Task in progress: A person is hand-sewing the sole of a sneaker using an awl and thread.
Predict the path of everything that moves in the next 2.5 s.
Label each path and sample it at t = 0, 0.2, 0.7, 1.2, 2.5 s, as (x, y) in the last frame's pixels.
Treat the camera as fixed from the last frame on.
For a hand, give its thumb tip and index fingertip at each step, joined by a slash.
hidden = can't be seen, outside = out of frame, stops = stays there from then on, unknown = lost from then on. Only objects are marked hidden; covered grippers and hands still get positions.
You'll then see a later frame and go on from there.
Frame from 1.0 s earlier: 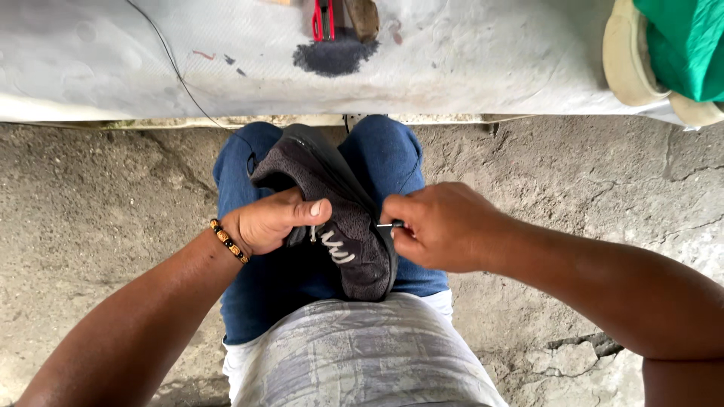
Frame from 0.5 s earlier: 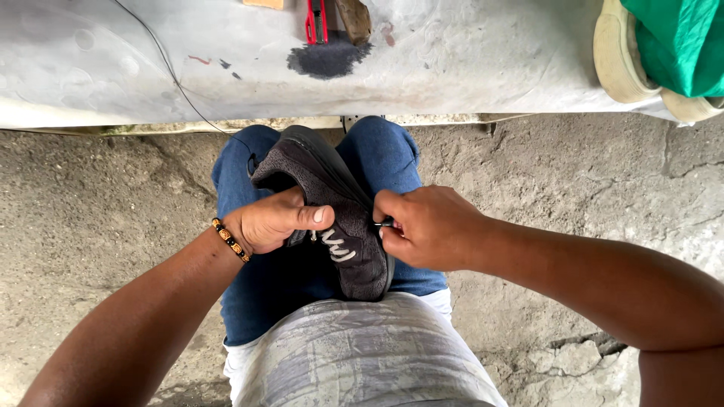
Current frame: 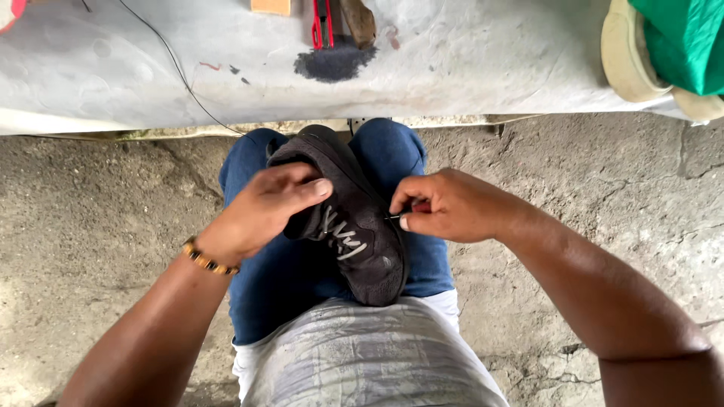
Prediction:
black sewing thread: (185, 84) (185, 84) (189, 88) (212, 82) (197, 66)
left hand: (318, 188)/(323, 190) (253, 155)/(251, 153) (264, 187)/(266, 186) (212, 163)/(199, 139) (316, 201)/(328, 188)

